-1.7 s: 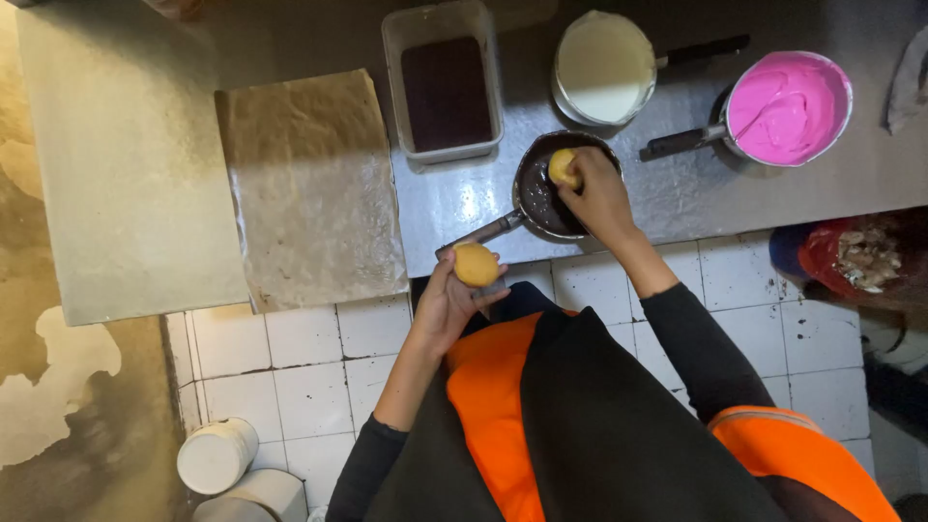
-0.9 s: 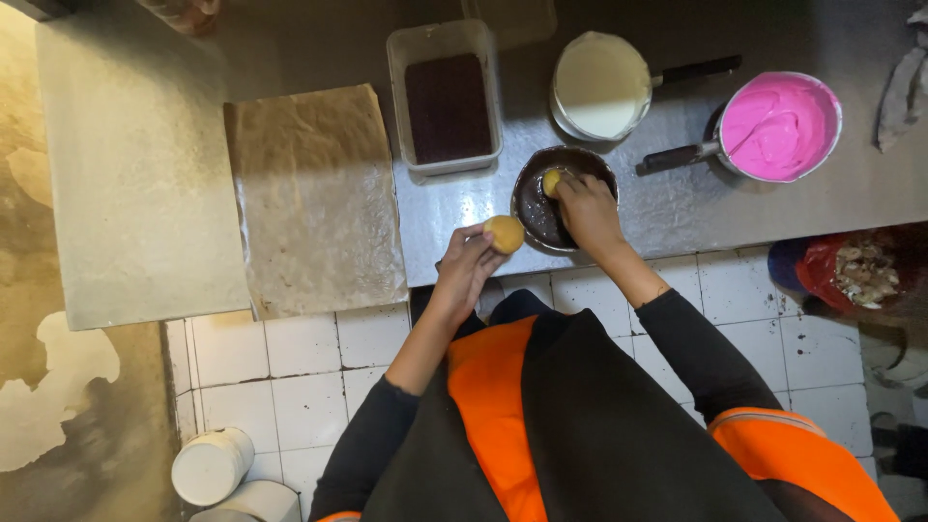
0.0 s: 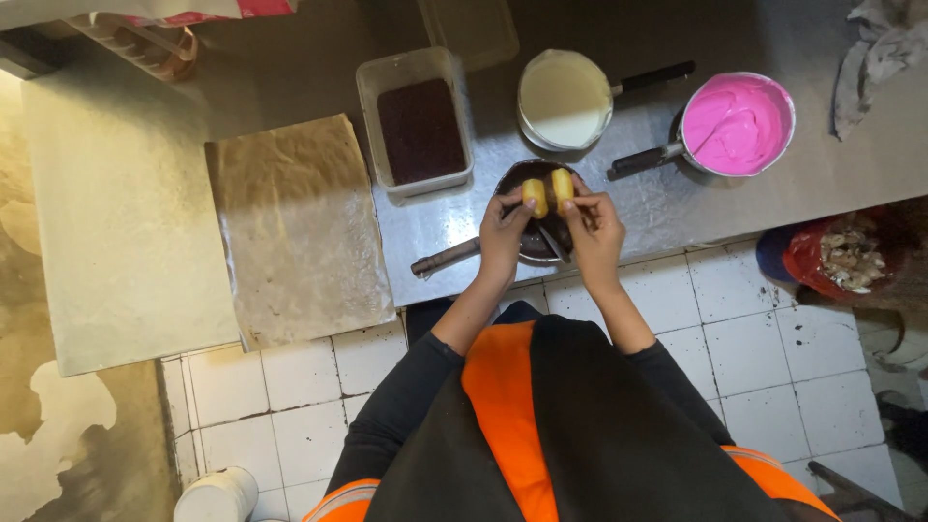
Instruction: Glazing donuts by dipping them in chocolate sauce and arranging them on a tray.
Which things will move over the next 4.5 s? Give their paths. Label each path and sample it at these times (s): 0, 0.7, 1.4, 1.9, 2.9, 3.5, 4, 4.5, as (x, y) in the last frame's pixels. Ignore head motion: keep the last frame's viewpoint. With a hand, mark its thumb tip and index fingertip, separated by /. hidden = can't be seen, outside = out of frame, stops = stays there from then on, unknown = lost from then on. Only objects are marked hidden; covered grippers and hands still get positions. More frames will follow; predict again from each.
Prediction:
small round donut: (534, 199) (531, 199) (528, 203) (413, 111) (384, 118) (285, 182) (281, 171) (250, 174)
small round donut: (561, 190) (554, 193) (594, 185) (633, 196) (512, 147) (445, 117) (459, 77) (347, 147)
left hand: (531, 202)/(525, 199) (517, 203)/(523, 203) (508, 208)/(515, 205) (414, 119)/(415, 110) (371, 137)/(370, 132) (282, 196)/(278, 194) (279, 186)/(277, 187) (271, 247)/(253, 231)
right hand: (570, 205)/(573, 202) (568, 205)/(571, 202) (608, 198)/(595, 186) (646, 210)/(636, 196) (533, 146)/(515, 140) (446, 133)/(442, 127) (483, 82)/(479, 76) (366, 154)/(362, 146)

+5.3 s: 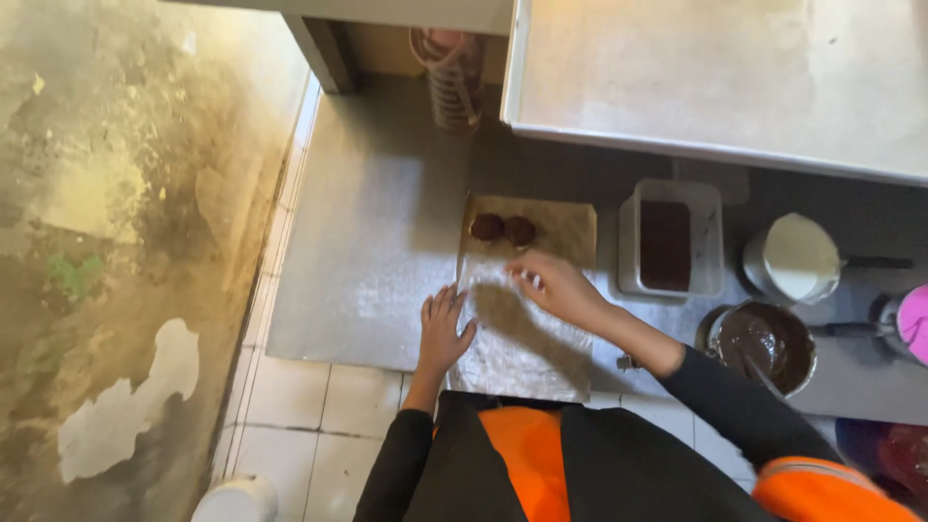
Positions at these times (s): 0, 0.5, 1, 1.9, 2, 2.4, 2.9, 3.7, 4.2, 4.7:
small round donut: hidden hidden hidden (717, 400) (714, 405) (723, 416) (721, 405) (807, 376) (832, 374) (832, 382)
small round donut: hidden hidden hidden (729, 415) (750, 401) (728, 357) (723, 358) (800, 373) (794, 375) (782, 377)
left hand: (473, 322)/(462, 291) (469, 323)/(457, 296) (481, 320)/(463, 283) (642, 372)/(646, 368) (644, 385)/(647, 380) (658, 412)/(657, 401) (654, 401)/(655, 389) (733, 355)/(714, 353) (746, 363)/(747, 362) (740, 362)/(743, 365)

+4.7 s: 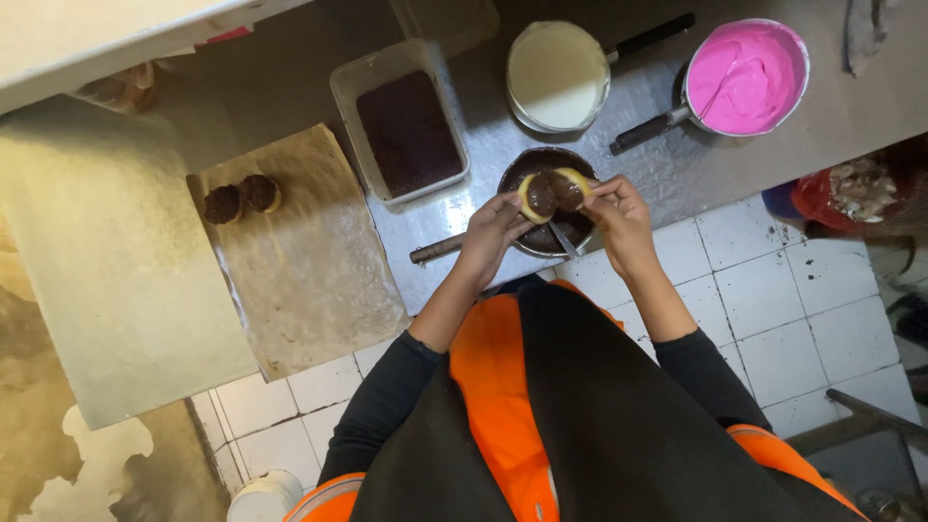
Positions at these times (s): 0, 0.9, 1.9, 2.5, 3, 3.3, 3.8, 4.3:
small round donut: (536, 197) (417, 135) (370, 143) (306, 219) (301, 204) (293, 201) stops
small round donut: (571, 188) (604, 179) (562, 165) (423, 152) (439, 125) (450, 101) (382, 155) (396, 152)
left hand: (516, 199)/(530, 196) (414, 145)/(418, 141) (369, 146)/(369, 136) (328, 220)/(325, 216) (322, 223)/(322, 224) (339, 219)/(340, 212) (340, 232)/(341, 224) (256, 331)/(247, 321)
right hand: (590, 201)/(594, 197) (619, 198)/(605, 188) (578, 178)/(564, 167) (419, 159)/(414, 154) (432, 131)/(435, 126) (450, 123)/(443, 110) (385, 177)/(378, 171) (397, 179)/(395, 171)

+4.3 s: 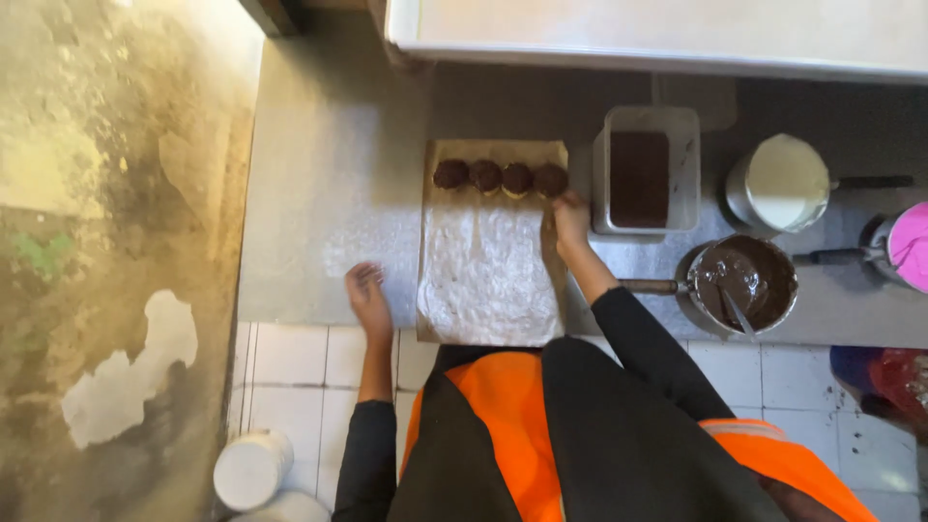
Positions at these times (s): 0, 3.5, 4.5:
small round donut: (550, 181) (565, 165) (565, 165)
left hand: (375, 276)/(372, 264) (391, 262)/(382, 248) (396, 253)/(389, 241)
right hand: (556, 203)/(557, 195) outside outside

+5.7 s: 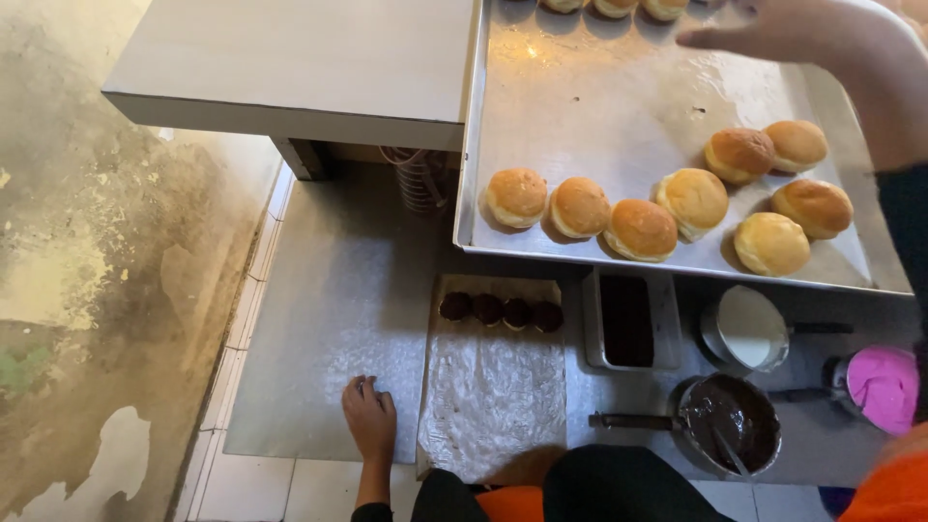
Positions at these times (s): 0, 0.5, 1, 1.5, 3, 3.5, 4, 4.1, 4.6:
small round donut: (771, 244) (771, 244) (771, 244) (771, 244) (771, 244) hidden hidden hidden (647, 463)
small round donut: (812, 207) (812, 207) (812, 207) hidden hidden hidden (742, 426) (729, 416) (708, 410)
golden plain donut: (663, 6) (619, 7) (630, 169) (650, 173) (650, 173) hidden hidden hidden hidden
golden plain donut: (563, 3) (563, 3) outside outside (597, 118) hidden hidden hidden hidden
left hand: (377, 394)/(372, 380) (382, 397)/(376, 384) (381, 395)/(373, 381) (389, 403)/(380, 390) (631, 333)/(660, 310) unknown
right hand: (684, 52)/(720, 14) (607, 12)/outside (636, 178)/(654, 137) (563, 11)/outside unknown

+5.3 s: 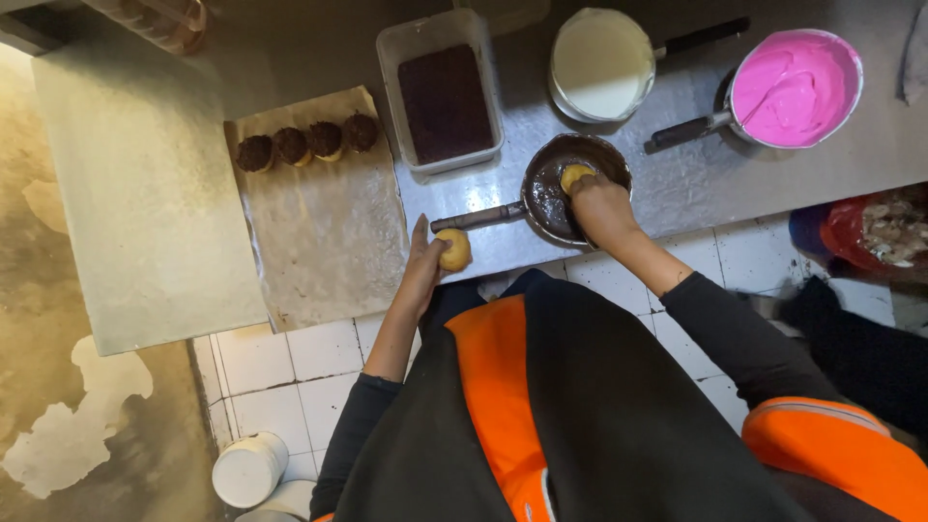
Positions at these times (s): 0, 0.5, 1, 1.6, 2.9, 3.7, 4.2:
small round donut: (451, 249) (446, 255) (554, 188) (568, 181) (461, 96) (443, 100) (299, 182)
small round donut: (576, 178) (582, 177) (607, 178) (594, 177) (625, 185) (601, 179) (424, 101)
left hand: (448, 242)/(425, 217) (431, 246)/(434, 228) (548, 196)/(534, 180) (565, 190)/(563, 179) (458, 106)/(457, 96) (423, 114)/(425, 105) (289, 197)/(285, 188)
right hand: (584, 197)/(582, 194) (595, 183)/(599, 175) (633, 184)/(628, 181) (595, 194)/(602, 177) (641, 199)/(626, 188) (621, 188)/(606, 178) (434, 104)/(433, 95)

